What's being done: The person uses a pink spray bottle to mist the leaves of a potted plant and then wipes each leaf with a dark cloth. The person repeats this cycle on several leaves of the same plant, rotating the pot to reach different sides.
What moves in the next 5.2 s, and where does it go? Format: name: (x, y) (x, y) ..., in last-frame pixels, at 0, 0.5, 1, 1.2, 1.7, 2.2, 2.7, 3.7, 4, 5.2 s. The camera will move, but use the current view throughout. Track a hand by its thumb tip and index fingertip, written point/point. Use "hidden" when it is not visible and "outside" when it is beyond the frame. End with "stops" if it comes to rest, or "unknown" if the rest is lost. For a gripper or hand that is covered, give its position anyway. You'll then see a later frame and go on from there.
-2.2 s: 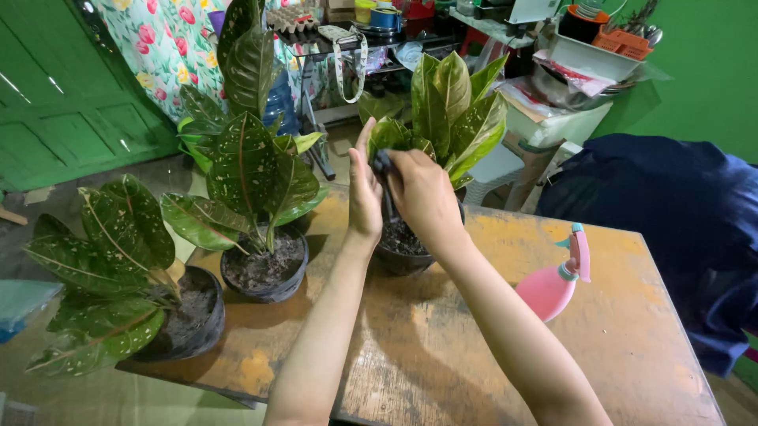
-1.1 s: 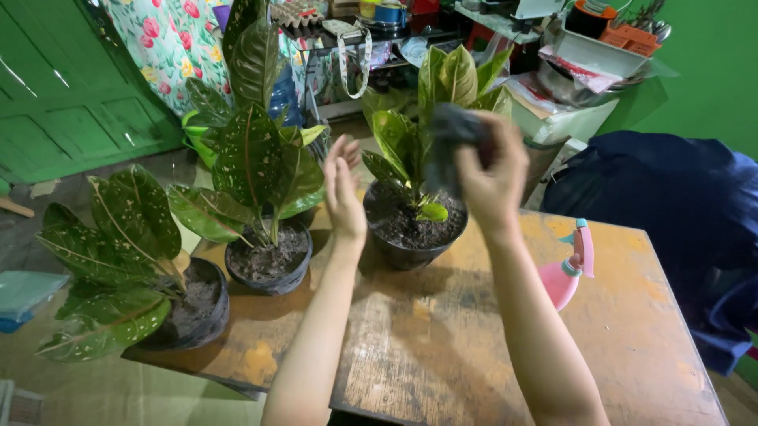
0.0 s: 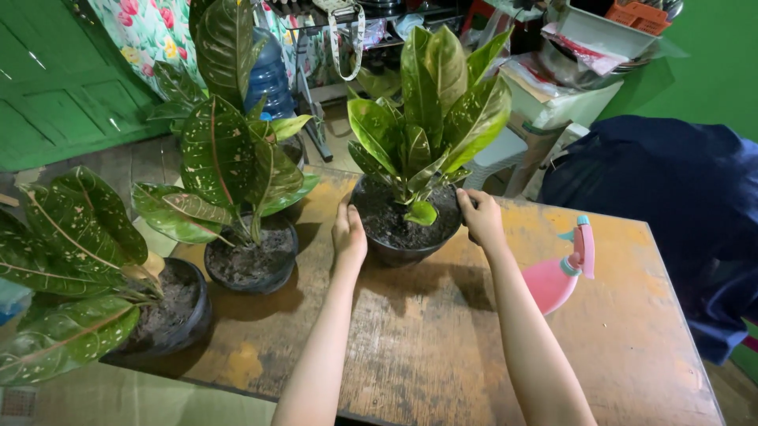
light green leafy plant in black pot: (412, 172) (414, 168) (419, 172) (419, 173) (416, 179) (431, 174) stops
dark gray cloth: (469, 206) (471, 221) (472, 237) (472, 233) (477, 213) (493, 266) (501, 315) (514, 324) stops
left hand: (353, 207)/(353, 195) (351, 185)/(359, 177) (357, 181)/(365, 178) (359, 180)/(366, 178) (358, 198)/(359, 185) (365, 246)/(365, 246) (483, 310)/(489, 297) (518, 243)/(532, 226) (476, 194)/(489, 188) (476, 162)/(476, 166)
right hand: (460, 192)/(456, 198) (466, 207)/(462, 215) (465, 223)/(462, 229) (466, 221)/(463, 228) (468, 205)/(465, 209) (502, 234)/(489, 256) (502, 305)/(494, 293) (547, 254)/(554, 227) (550, 228)/(570, 193) (528, 203)/(533, 197)

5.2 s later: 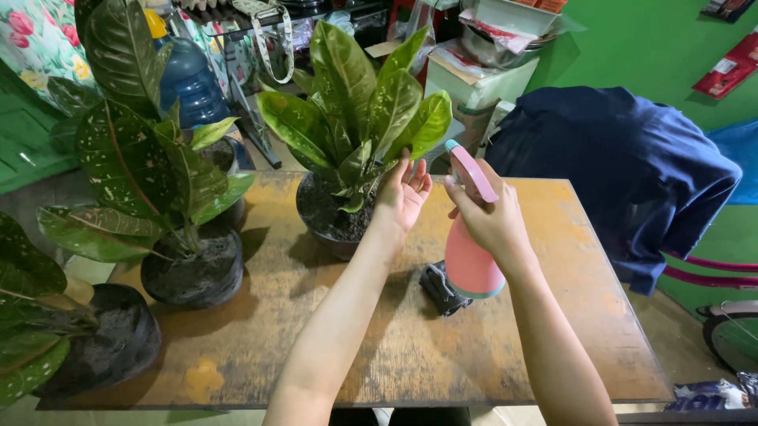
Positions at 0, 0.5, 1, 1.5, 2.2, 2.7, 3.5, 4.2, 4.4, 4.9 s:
dark gray cloth: (442, 290) (442, 290) (442, 290) (442, 290) (442, 290) (446, 280) (443, 277) (427, 257) (451, 239) (436, 134)
pink spray bottle: (474, 244) (472, 244) (468, 244) (465, 247) (485, 249) (494, 252) (484, 250) stops
left hand: (405, 152)/(407, 156) (404, 150)/(405, 154) (403, 153)/(404, 156) (394, 156)/(400, 155) (395, 169)/(418, 163) (453, 298)/(451, 273) (440, 280)/(455, 276) (388, 234)/(422, 231) (423, 234)/(429, 224) (392, 137)/(408, 128)
right hand: (445, 181)/(450, 176) (445, 186)/(451, 180) (445, 186)/(450, 181) (440, 188)/(446, 185) (478, 193)/(480, 177) (508, 215)/(516, 202) (495, 243)/(536, 216) (437, 265)/(431, 246) (459, 237)/(460, 220) (463, 141)/(464, 103)

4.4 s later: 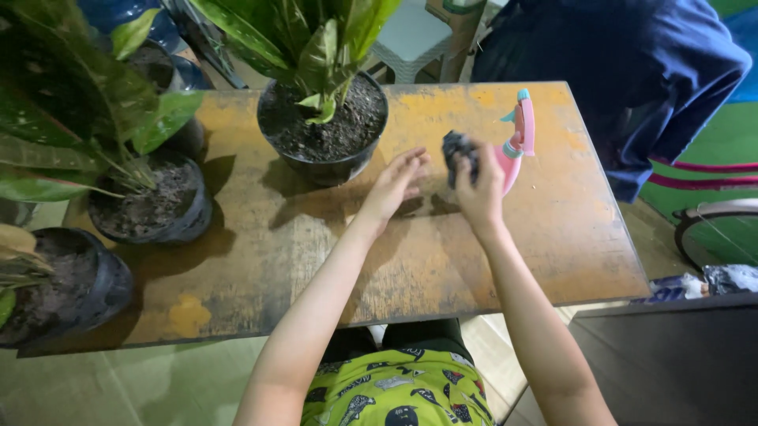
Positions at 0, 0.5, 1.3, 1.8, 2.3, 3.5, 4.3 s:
dark gray cloth: (458, 156) hidden outside outside outside outside outside
left hand: (419, 157)/(424, 145) (378, 35)/(397, 22) (404, 58)/(405, 46) (421, 58)/(419, 38) (422, 51)/(397, 60) (422, 58)/(397, 70) (427, 57)/(395, 63)
right hand: (459, 158)/(460, 138) (472, 27)/outside (393, 25)/(380, 8) (423, 5)/outside (419, 14)/outside (429, 18)/outside (412, 15)/outside

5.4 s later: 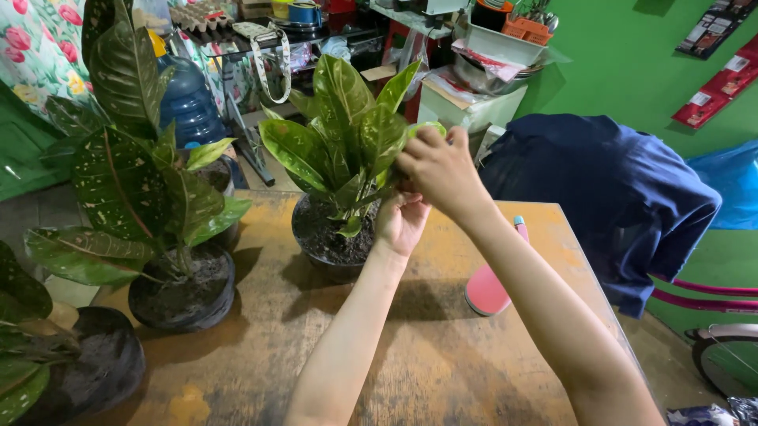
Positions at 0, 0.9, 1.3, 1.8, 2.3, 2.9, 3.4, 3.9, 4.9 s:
dark gray cloth: (404, 176) (399, 182) (396, 179) (397, 175) (399, 177) (412, 165) (447, 137) (430, 157) (355, 211)
left hand: (419, 196)/(410, 174) (409, 206)/(397, 191) (408, 208)/(395, 191) (407, 209)/(393, 190) (410, 208)/(400, 198) (427, 191)/(416, 184) (426, 200)/(412, 186) (402, 232)/(406, 198) (382, 247)/(372, 209)
right hand: (409, 160)/(403, 160) (407, 173)/(402, 172) (404, 170)/(400, 173) (404, 168)/(406, 170) (406, 172)/(399, 170) (419, 157)/(407, 155) (457, 135)/(442, 129) (458, 166)/(426, 143) (361, 206)/(357, 203)

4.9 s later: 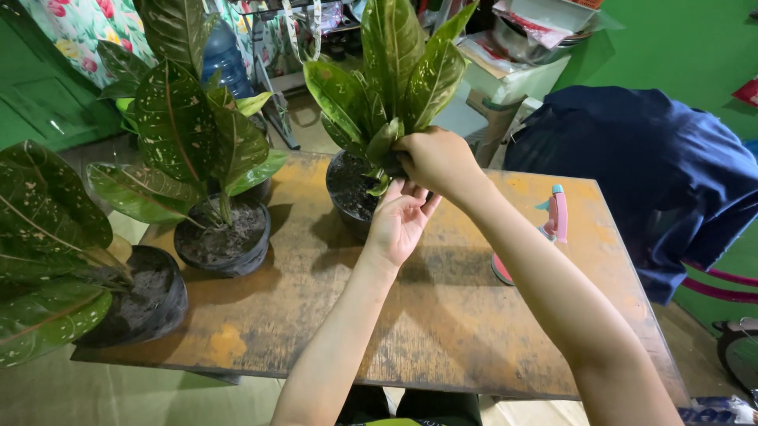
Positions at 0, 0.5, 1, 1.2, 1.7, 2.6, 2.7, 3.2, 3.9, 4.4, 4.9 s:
light green leafy plant in black pot: (379, 140) (379, 140) (379, 140) (379, 140) (379, 140) (379, 140) (379, 140) (393, 142) (410, 139) stops
dark gray cloth: (398, 164) (428, 183) (402, 172) (395, 172) (419, 182) (486, 159) (468, 173) (449, 182) (461, 171) (475, 188) (488, 268)
left hand: (424, 201)/(415, 163) (421, 206)/(408, 168) (420, 206)/(410, 169) (421, 208)/(414, 173) (422, 207)/(410, 166) (354, 191)/(360, 189) (326, 182)/(325, 180) (340, 188)/(329, 179) (369, 198)/(353, 191) (331, 161)/(329, 154) (483, 234)/(488, 232)
right hand: (405, 159)/(400, 157) (439, 175)/(425, 177) (417, 170)/(403, 167) (415, 174)/(402, 170) (429, 170)/(416, 174) (483, 133)/(485, 137) (461, 149)/(462, 146) (434, 158)/(432, 156) (435, 155)/(434, 151) (476, 155)/(468, 152) (489, 247)/(490, 247)

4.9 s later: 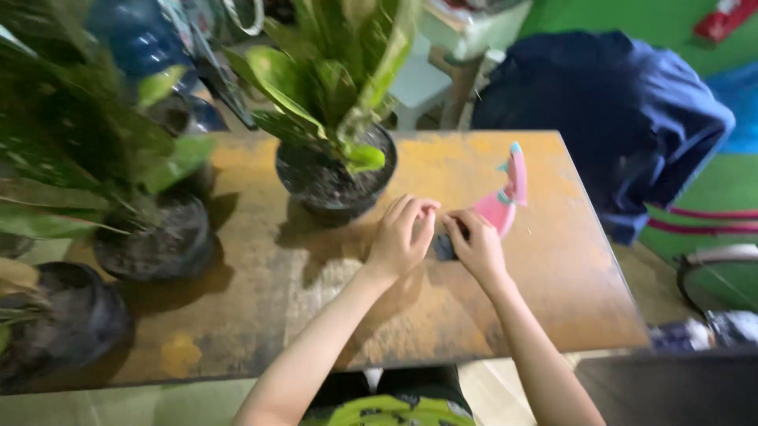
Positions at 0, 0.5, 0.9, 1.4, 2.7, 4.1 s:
dark gray cloth: (445, 244) (450, 258) (452, 273) stops
pink spray bottle: (495, 209) (495, 209) (488, 200) (485, 202) (364, 196) (359, 196)
left hand: (434, 211)/(440, 208) (447, 217)/(454, 208) (490, 239)/(469, 174) (487, 239)/(475, 172) outside outside
right hand: (446, 221)/(447, 220) (476, 244)/(469, 240) (468, 202)/(514, 158) (472, 174)/(488, 134) (347, 123)/(339, 77) (349, 117)/(348, 87)

